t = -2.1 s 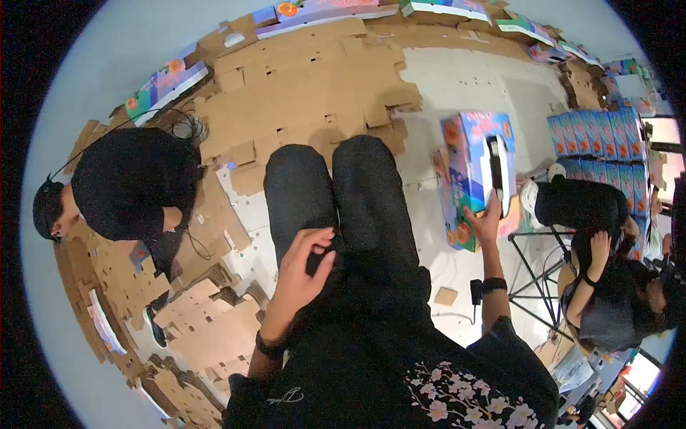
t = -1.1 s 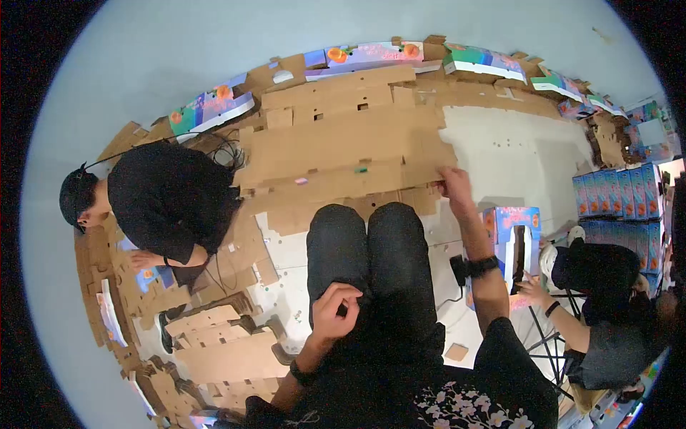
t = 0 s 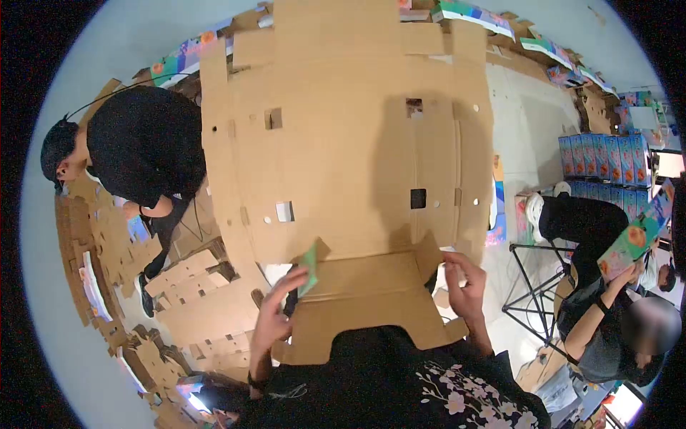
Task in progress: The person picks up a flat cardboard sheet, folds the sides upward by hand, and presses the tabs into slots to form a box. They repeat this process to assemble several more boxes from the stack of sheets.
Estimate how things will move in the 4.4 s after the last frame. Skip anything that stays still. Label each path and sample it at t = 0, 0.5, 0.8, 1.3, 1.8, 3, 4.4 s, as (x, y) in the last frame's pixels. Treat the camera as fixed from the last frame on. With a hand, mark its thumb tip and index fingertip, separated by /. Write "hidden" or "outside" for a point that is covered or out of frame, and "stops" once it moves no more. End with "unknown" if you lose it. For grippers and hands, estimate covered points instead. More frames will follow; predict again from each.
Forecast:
printed cardboard box sheet: (345, 166) (360, 187) (363, 184) (376, 196) (377, 191) (362, 190) (408, 201)
left hand: (308, 309)/(306, 280) (222, 289)/(212, 262) (285, 310)/(262, 271) (307, 308)/(342, 270) (318, 291)/(274, 236) (301, 285)/(294, 256) (284, 238)/(298, 64)
right hand: (448, 265)/(443, 255) (484, 280)/(490, 244) (445, 303)/(479, 241) (434, 303)/(408, 265) (427, 278)/(439, 241) (432, 249)/(439, 220) (515, 284)/(519, 201)

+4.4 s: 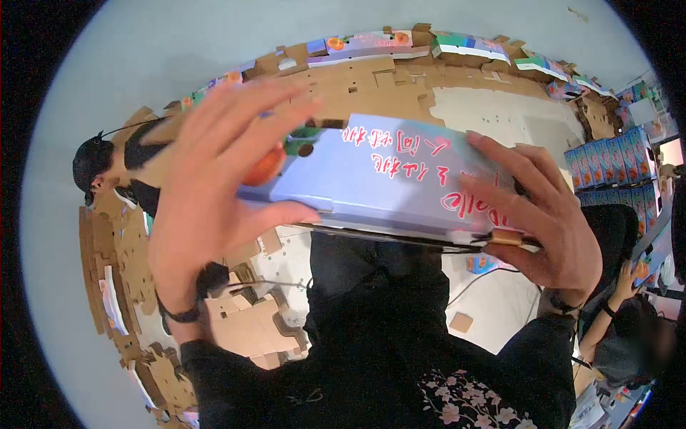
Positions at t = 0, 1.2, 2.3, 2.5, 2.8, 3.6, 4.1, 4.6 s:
printed cardboard box sheet: (381, 177) (377, 179) (380, 167) (381, 166) (382, 138) (383, 205) (379, 192) (423, 188)
left hand: (303, 208)/(311, 101) (316, 184)/(299, 164) (335, 272)/(330, 251) (335, 259)/(311, 236) (337, 210)/(317, 187) (322, 274)/(309, 241) (324, 244)/(314, 222) (395, 289)/(379, 232)
right hand: (497, 258)/(473, 178) (435, 180)/(443, 151) (428, 261)/(430, 237) (426, 254)/(443, 224) (434, 200)/(448, 188) (448, 267)/(456, 238) (454, 234)/(452, 216) (409, 253)/(450, 201)

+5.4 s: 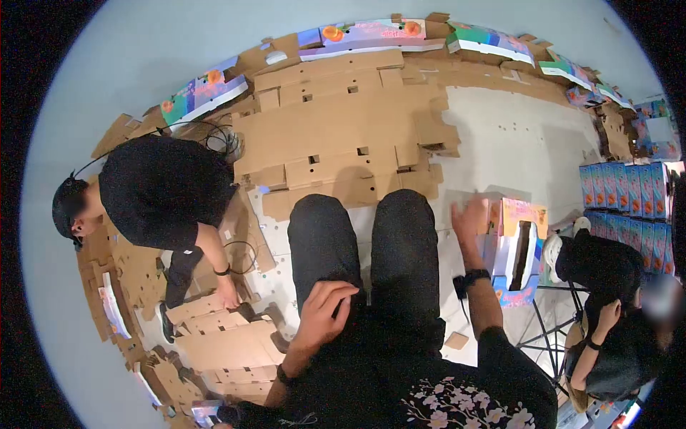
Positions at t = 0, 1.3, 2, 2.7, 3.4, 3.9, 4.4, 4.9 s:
printed cardboard box sheet: (343, 134) (305, 210) (372, 257) (377, 271) (384, 261) (380, 273) (384, 266) (382, 261)
left hand: (347, 297)/(354, 288) (338, 272)/(214, 300) (333, 372)/(331, 350) (249, 338)/(244, 314) (327, 364)/(354, 343) (332, 381)/(327, 354) (310, 360)/(309, 320) (316, 334)/(305, 300)
right hand: (452, 203)/(477, 190) (290, 396)/(282, 377) (445, 335)/(440, 324) (500, 361)/(501, 331) (438, 356)/(422, 336) (430, 376)/(459, 336) (455, 345)/(459, 317) (450, 333)/(458, 305)

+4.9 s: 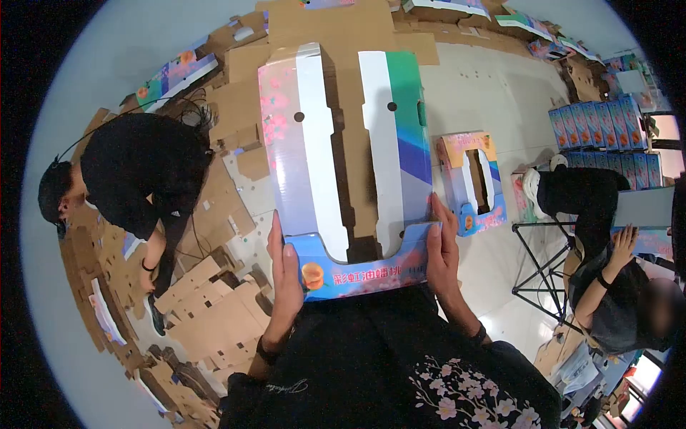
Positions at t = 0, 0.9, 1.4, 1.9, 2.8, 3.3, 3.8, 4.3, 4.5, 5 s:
printed cardboard box sheet: (352, 177) (349, 173) (350, 174) (352, 182) (296, 132) (324, 129) (325, 121) (317, 109) (325, 157) (332, 174)
left hand: (287, 242)/(275, 213) (283, 247)/(271, 219) (296, 248)/(269, 214) (326, 85)/(301, 69) (344, 153)/(340, 151) (266, 269)/(246, 253) (286, 242)/(263, 239) (263, 217)/(245, 169) (286, 281)/(284, 235) (319, 298)/(317, 265)
right hand: (432, 227)/(435, 197) (438, 235)/(425, 218) (428, 219)/(451, 185) (369, 76)/(380, 51) (398, 223)/(399, 196) (407, 239)/(410, 207) (390, 221)/(407, 199) (409, 188)/(410, 139) (417, 252)/(399, 216) (407, 259)/(393, 240)

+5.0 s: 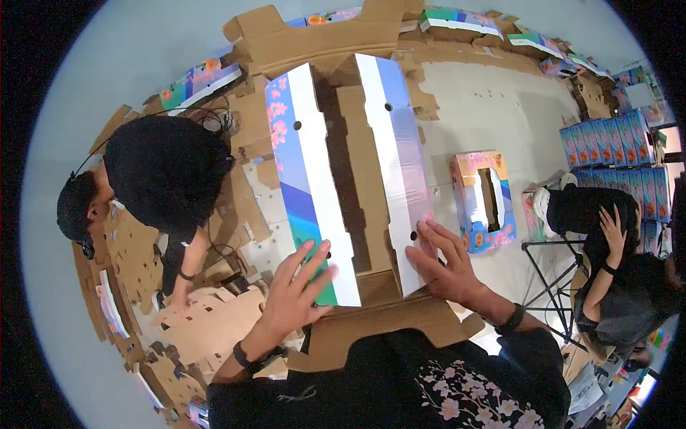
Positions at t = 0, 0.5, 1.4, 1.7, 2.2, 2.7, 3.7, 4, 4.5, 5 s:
printed cardboard box sheet: (352, 184) (360, 198) (366, 199) (366, 200) (369, 202) (366, 205) (366, 212) (362, 215) (359, 217) (368, 216)
left hand: (332, 302)/(333, 269) (333, 172)/(317, 145) (319, 98)/(264, 69) (307, 112)/(270, 86) (325, 120)/(266, 99) (322, 121)/(269, 105) (312, 122)/(283, 103) (312, 122)/(280, 105) (305, 149)/(281, 113) (295, 160)/(276, 138)
right hand: (418, 268)/(406, 248) (391, 227)/(400, 192) (383, 71)/(413, 47) (400, 98)/(425, 62) (398, 105)/(415, 93) (384, 97)/(399, 79) (419, 321)/(370, 292) (419, 319)/(372, 287) (401, 314)/(388, 298) (389, 280)/(385, 269)

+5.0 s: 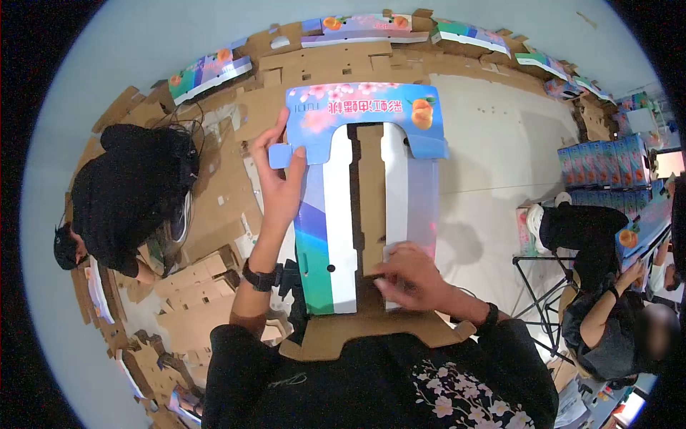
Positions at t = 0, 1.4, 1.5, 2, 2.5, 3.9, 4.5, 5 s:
printed cardboard box sheet: (368, 209) (365, 207) (364, 206) (362, 200) (364, 198) (363, 194) (439, 197) (509, 204)
left hand: (302, 150)/(286, 127) (287, 295)/(296, 256) (296, 321)/(295, 275) (304, 272)/(295, 239) (333, 222)/(314, 170) (328, 200)/(294, 155) (420, 131)/(402, 78) (332, 144)/(332, 131)
right hand: (383, 276)/(381, 263) (434, 168)/(425, 146) (432, 170)/(424, 147) (431, 171)/(425, 148) (428, 174)/(423, 149) (434, 243)/(435, 222) (528, 169)/(537, 133) (538, 265)/(531, 261)

